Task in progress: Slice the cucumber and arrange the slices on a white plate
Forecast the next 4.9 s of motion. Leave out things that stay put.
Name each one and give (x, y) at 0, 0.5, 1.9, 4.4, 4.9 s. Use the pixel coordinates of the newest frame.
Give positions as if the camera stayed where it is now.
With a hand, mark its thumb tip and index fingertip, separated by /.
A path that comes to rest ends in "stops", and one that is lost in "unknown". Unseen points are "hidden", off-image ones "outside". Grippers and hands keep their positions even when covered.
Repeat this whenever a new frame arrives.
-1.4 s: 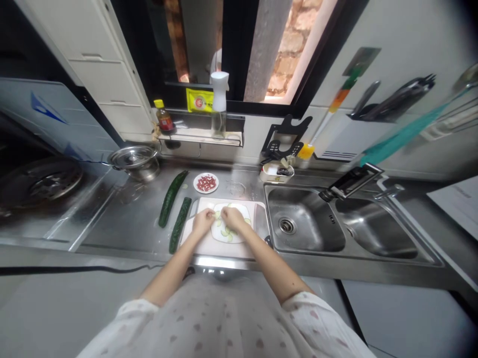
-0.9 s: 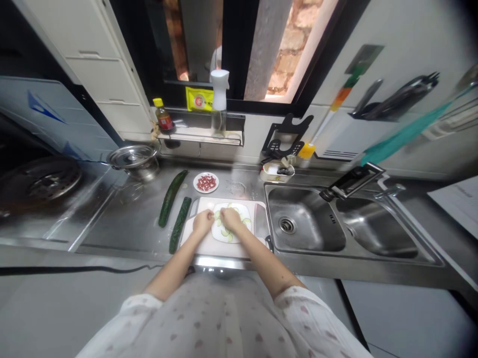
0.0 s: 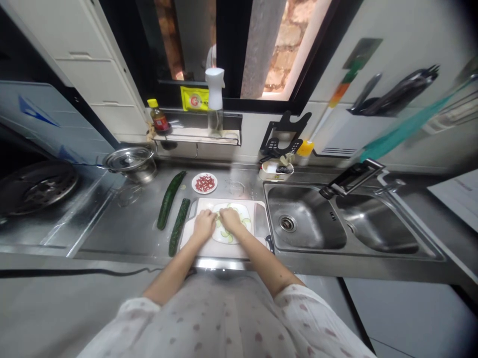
left hand: (213, 220)/(216, 217) (214, 223)/(217, 223) (215, 222)/(217, 222) (197, 181)/(196, 182) (201, 182)/(196, 183)
right hand: (222, 215)/(222, 215) (226, 212)/(225, 213) (236, 213)/(234, 213) (245, 228)/(242, 230) (245, 225)/(243, 228)

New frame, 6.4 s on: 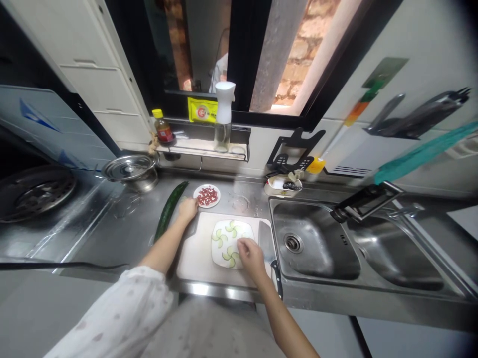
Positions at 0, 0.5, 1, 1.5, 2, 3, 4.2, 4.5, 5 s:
small red chili piece: (198, 200) (217, 202) (229, 212) (231, 214) (236, 222) (233, 227) stops
left hand: (198, 202)/(197, 205) (218, 204)/(217, 204) (226, 212)/(226, 212) (227, 214)/(227, 214) (224, 220)/(225, 218) (232, 225)/(231, 227) (231, 225)/(230, 226) (231, 225)/(230, 226) (221, 217)/(222, 218)
right hand: (240, 243)/(237, 244) (237, 220)/(234, 220) (232, 214)/(229, 213) (233, 216)/(230, 216) (238, 222)/(238, 224) (235, 227)/(235, 229) (237, 227)/(236, 227) (237, 227)/(236, 227) (240, 228)/(239, 229)

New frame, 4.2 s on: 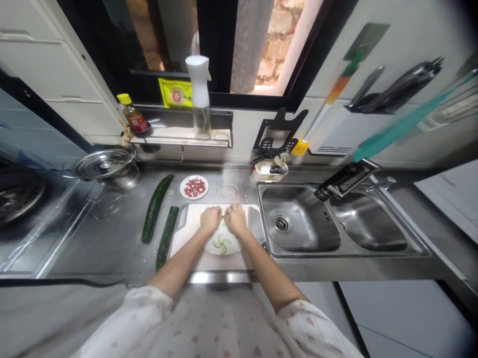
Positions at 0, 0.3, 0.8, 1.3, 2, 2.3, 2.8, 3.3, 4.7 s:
small red chili piece: hidden hidden hidden hidden hidden (188, 194) (200, 198) (220, 211) (232, 226)
left hand: (221, 214)/(220, 215) (221, 214)/(220, 215) (210, 207)/(211, 208) (188, 197)/(187, 196) (187, 193)/(185, 195) (189, 193)/(187, 196) (200, 196)/(201, 197) (218, 209)/(218, 210) (228, 226)/(229, 225)
right hand: (226, 215)/(226, 214) (226, 215)/(226, 215) (229, 215)/(229, 216) (236, 223)/(234, 225) (238, 226)/(236, 227) (239, 227)/(237, 229) (240, 226)/(237, 229) (234, 216)/(233, 216) (238, 227)/(239, 227)

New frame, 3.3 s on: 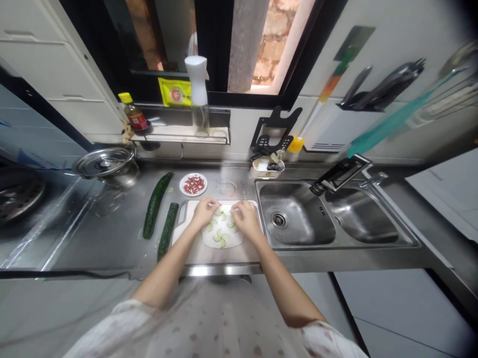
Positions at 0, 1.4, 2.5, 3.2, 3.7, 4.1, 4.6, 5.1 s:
small red chili piece: (220, 205) (231, 221) stops
left hand: (217, 204)/(217, 205) (227, 221)/(228, 220) (232, 220)/(232, 221) (231, 220)/(231, 221) (232, 220)/(231, 221) (232, 220)/(231, 221) (220, 211)/(220, 211) (188, 194)/(188, 193)
right hand: (233, 210)/(231, 210) (237, 222)/(237, 222) (236, 222)/(236, 223) (239, 221)/(238, 219) (237, 222)/(237, 221) (238, 221)/(237, 221) (240, 220)/(238, 221) (242, 221)/(240, 224)

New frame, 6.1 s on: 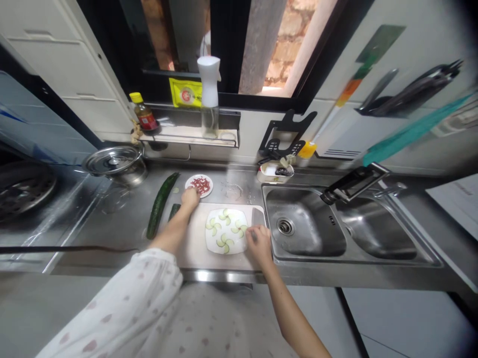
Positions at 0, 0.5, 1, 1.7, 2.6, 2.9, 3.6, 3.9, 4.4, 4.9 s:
small red chili piece: hidden hidden hidden hidden hidden hidden (193, 191) (200, 198) (219, 212) (223, 222)
left hand: (200, 192)/(198, 192) (200, 192)/(197, 193) (201, 192)/(197, 192) (194, 191)/(194, 191) (194, 196)/(196, 195) (196, 196)/(195, 196) (194, 196)/(195, 197) (200, 198)/(200, 197) (219, 213)/(218, 212) (220, 225)/(223, 223)
right hand: (249, 231)/(247, 233) (250, 232)/(247, 234) (250, 232)/(247, 235) (243, 234)/(240, 237) (243, 235)/(240, 238) (242, 235)/(239, 238) (242, 238)/(239, 241) (242, 238)/(239, 240) (234, 224)/(232, 226) (227, 221)/(225, 225)

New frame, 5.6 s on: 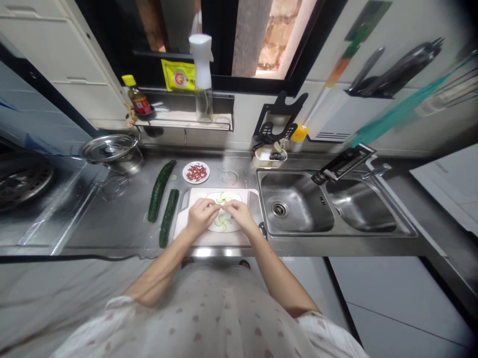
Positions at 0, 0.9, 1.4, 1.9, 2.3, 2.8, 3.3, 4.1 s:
small red chili piece: (221, 206) (225, 211) (222, 221) stops
left hand: (217, 209)/(220, 207) (214, 212)/(217, 208) (215, 223)/(215, 222) (217, 222)/(218, 222) (220, 222)/(219, 222) (220, 221)/(219, 221) (222, 221)/(219, 220) (217, 220)/(218, 218)
right hand: (225, 206)/(223, 208) (227, 210)/(226, 214) (225, 219)/(225, 220) (225, 219)/(225, 217) (224, 219)/(224, 217) (224, 219)/(223, 218) (225, 220)/(224, 217) (228, 216)/(228, 214)

